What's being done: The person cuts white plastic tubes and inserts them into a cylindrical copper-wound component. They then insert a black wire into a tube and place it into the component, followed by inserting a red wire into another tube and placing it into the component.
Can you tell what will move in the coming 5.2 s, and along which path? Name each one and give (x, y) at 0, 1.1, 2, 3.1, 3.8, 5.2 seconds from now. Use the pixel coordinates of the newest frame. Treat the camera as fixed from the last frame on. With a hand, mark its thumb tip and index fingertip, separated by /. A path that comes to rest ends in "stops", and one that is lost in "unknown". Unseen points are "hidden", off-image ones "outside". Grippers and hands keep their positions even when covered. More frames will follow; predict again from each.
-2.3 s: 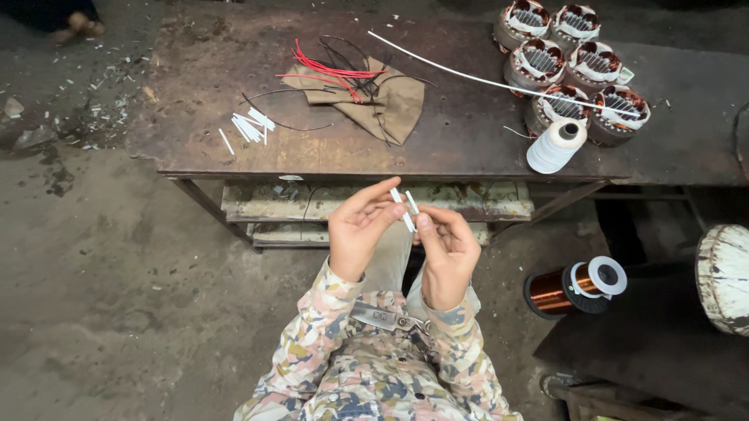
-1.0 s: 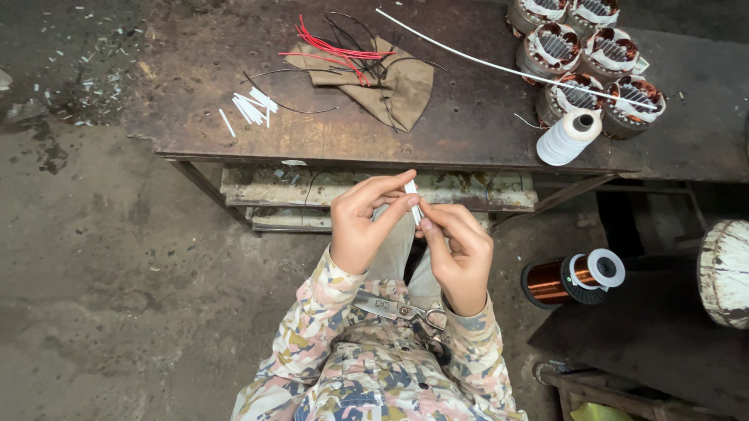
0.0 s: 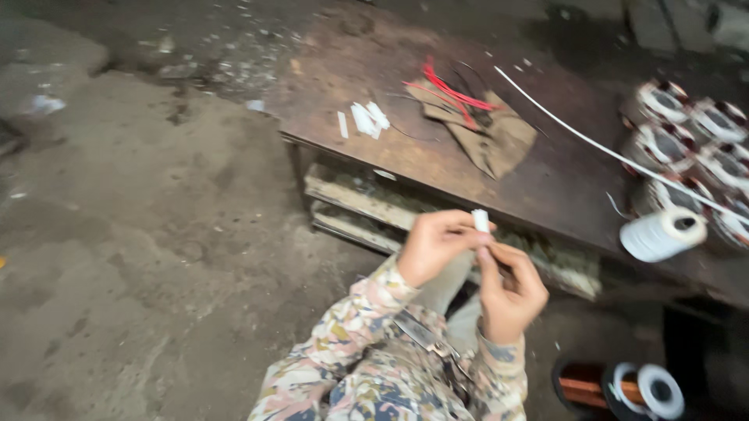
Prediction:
metal scissors: (426, 337) (484, 338) (465, 269) (460, 279) (456, 292) (404, 376)
bunch of short white tubes: (481, 225) (436, 183) (479, 216) (494, 227) (508, 227) (342, 130)
left hand: (484, 238)/(489, 226) (435, 186)/(439, 177) (482, 219)/(483, 207) (496, 228)/(498, 219) (515, 227)/(515, 222) (349, 131)/(345, 113)
right hand: (483, 249)/(490, 243) (473, 364)/(476, 364) (450, 275)/(464, 283) (457, 286)/(469, 278) (458, 284)/(469, 283) (436, 386)/(441, 369)

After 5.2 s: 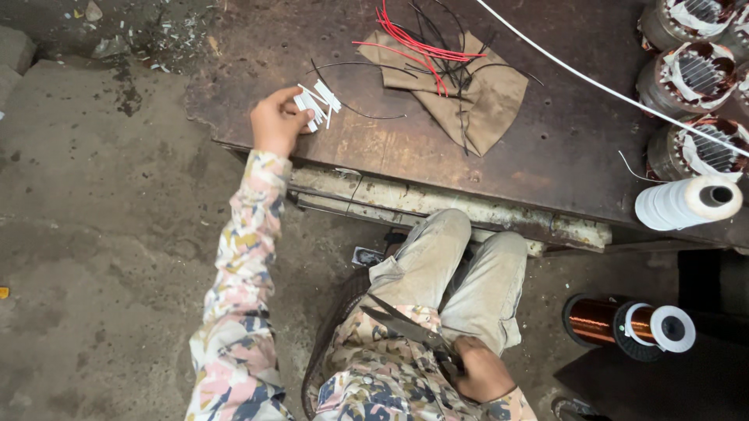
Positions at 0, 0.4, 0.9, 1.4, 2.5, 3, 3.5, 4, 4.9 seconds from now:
metal scissors: (424, 336) (424, 329) (400, 340) stops
long white tube: (597, 85) (597, 85) (597, 85) (565, 111) (516, 339) (449, 262) (446, 235) (425, 250) (412, 270)
short white tube: hidden (295, 98) (387, 229) (423, 257) (499, 383) (458, 329) (407, 261) (372, 251) (355, 263)
left hand: (313, 112)/(304, 89) (307, 107)/(296, 89) (386, 226)/(388, 207) (428, 247)/(430, 229) (492, 388)/(502, 390) (479, 374)/(488, 367) (406, 266)/(403, 231) (372, 254)/(357, 213) (351, 259)/(340, 225)
right hand: (453, 368)/(456, 350) (450, 375)/(452, 352) (512, 233)/(522, 223) (637, 169)/(647, 158) (604, 339)/(743, 376) (479, 318)/(464, 289) (442, 287)/(441, 263) (429, 297)/(423, 287) (414, 313)/(402, 298)

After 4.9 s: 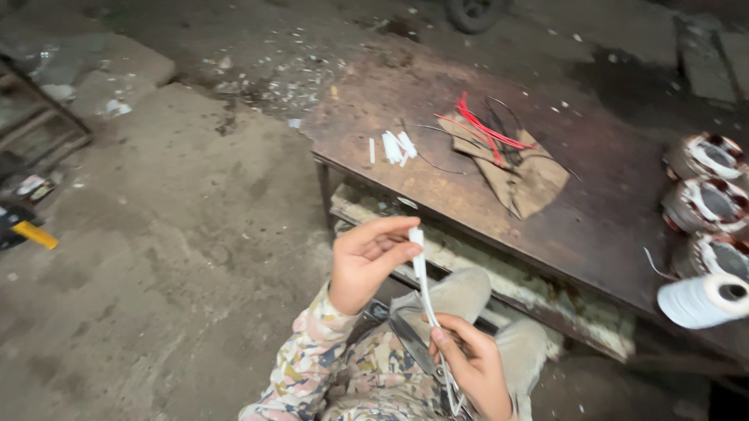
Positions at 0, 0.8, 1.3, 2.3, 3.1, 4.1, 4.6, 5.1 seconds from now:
metal scissors: (421, 354) (421, 354) (421, 354) (421, 354) (421, 354) (421, 354) (447, 334) (447, 277)
long white tube: (431, 313) (432, 307) (386, 265) (403, 274) (436, 308) (402, 221) (408, 202) (497, 231)
short white tube: (415, 254) (411, 253) (347, 211) (365, 209) (429, 256) (337, 203) (336, 197) (436, 214)
left hand: (413, 250)/(414, 221) (407, 248)/(412, 225) (341, 205)/(330, 181) (364, 203)/(355, 177) (427, 249)/(431, 228) (344, 206)/(344, 199) (341, 198)/(342, 191) (440, 212)/(440, 210)
right hand: (435, 334)/(426, 321) (434, 325)/(425, 308) (417, 386)/(423, 366) (425, 352)/(454, 313) (431, 288)/(423, 282) outside/(441, 408) (454, 400)/(451, 394) (419, 305)/(426, 303)

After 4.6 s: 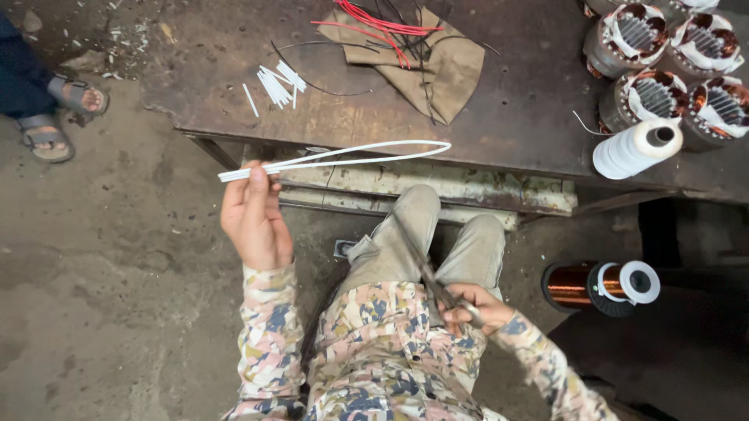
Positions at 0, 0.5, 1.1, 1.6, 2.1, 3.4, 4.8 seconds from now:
metal scissors: (429, 278) (415, 211) (411, 180) (411, 169) (419, 177) (431, 190) (452, 302)
long white tube: (339, 156) (452, 140) (455, 144) (531, 129) (531, 129) (482, 173) hidden
short white tube: (249, 174) (378, 141) (390, 139) (395, 126) (320, 110) hidden hidden
left hand: (256, 174)/(255, 163) (383, 139)/(382, 134) (398, 133)/(396, 130) (404, 118)/(401, 115) (327, 108)/(325, 107) (473, 166)/(489, 153) (492, 184)/(512, 181)
right hand: (452, 316)/(448, 311) (392, 239)/(399, 231) (382, 213)/(383, 195) (380, 207)/(380, 205) (389, 213)/(402, 214) (406, 216)/(404, 215) (438, 361)/(444, 339)

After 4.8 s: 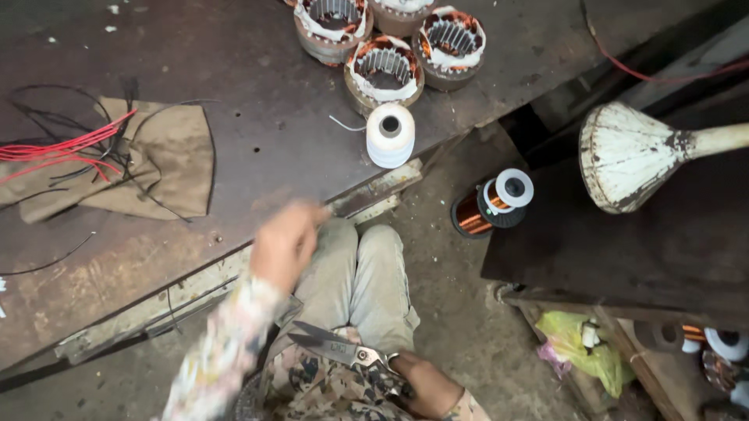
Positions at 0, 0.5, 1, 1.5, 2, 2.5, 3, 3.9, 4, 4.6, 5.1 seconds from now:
metal scissors: (357, 354) (357, 359) (359, 347) (350, 350) (358, 373) (357, 382) (354, 378) outside stops
short white tube: outside outside outside outside outside outside outside outside outside outside (219, 347)
copper-wound cylindrical stator: (384, 74) (395, 85) (301, 143) (275, 190) (285, 181) (281, 187) stops
left hand: (307, 229)/(321, 215) (381, 127)/(389, 95) (288, 196)/(297, 168) (261, 245)/(259, 226) (274, 245)/(272, 239) (232, 319)/(213, 300) (324, 333)/(334, 318) (283, 375)/(290, 361) (223, 376)/(223, 368) outside (208, 390)/(198, 368)
right hand: (394, 395)/(387, 370) (396, 399)/(395, 370) (401, 390)/(398, 353) (404, 385)/(398, 361) (409, 389)/(405, 368) (404, 395)/(400, 374) (400, 393)/(399, 373) (316, 286)/(306, 284) (320, 296)/(312, 299) (336, 338)/(331, 341) (294, 379)/(286, 363)

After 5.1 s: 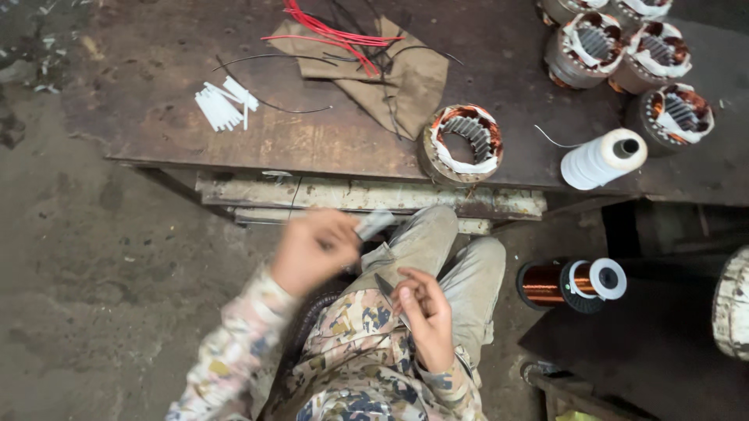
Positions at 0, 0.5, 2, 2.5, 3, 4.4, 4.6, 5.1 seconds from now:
short white tube: (374, 225) (482, 308) (572, 314) (574, 307) (522, 310) hidden hidden hidden
black wire: (267, 104) (287, 109) (437, 266) (468, 295) (453, 298) hidden hidden hidden
left hand: (351, 249)/(356, 227) (298, 91)/(299, 87) (490, 265)/(501, 251) (514, 299)/(519, 284) (496, 299)/(507, 283) (522, 303)/(531, 290) (502, 289)/(512, 279) (435, 271)/(438, 263)
right hand: (405, 293)/(403, 277) (490, 310)/(479, 307) (561, 319)/(576, 313) (569, 309)/(583, 302) (505, 306)/(524, 299) (481, 318)/(507, 312) (478, 317)/(502, 312) (460, 371)/(467, 347)

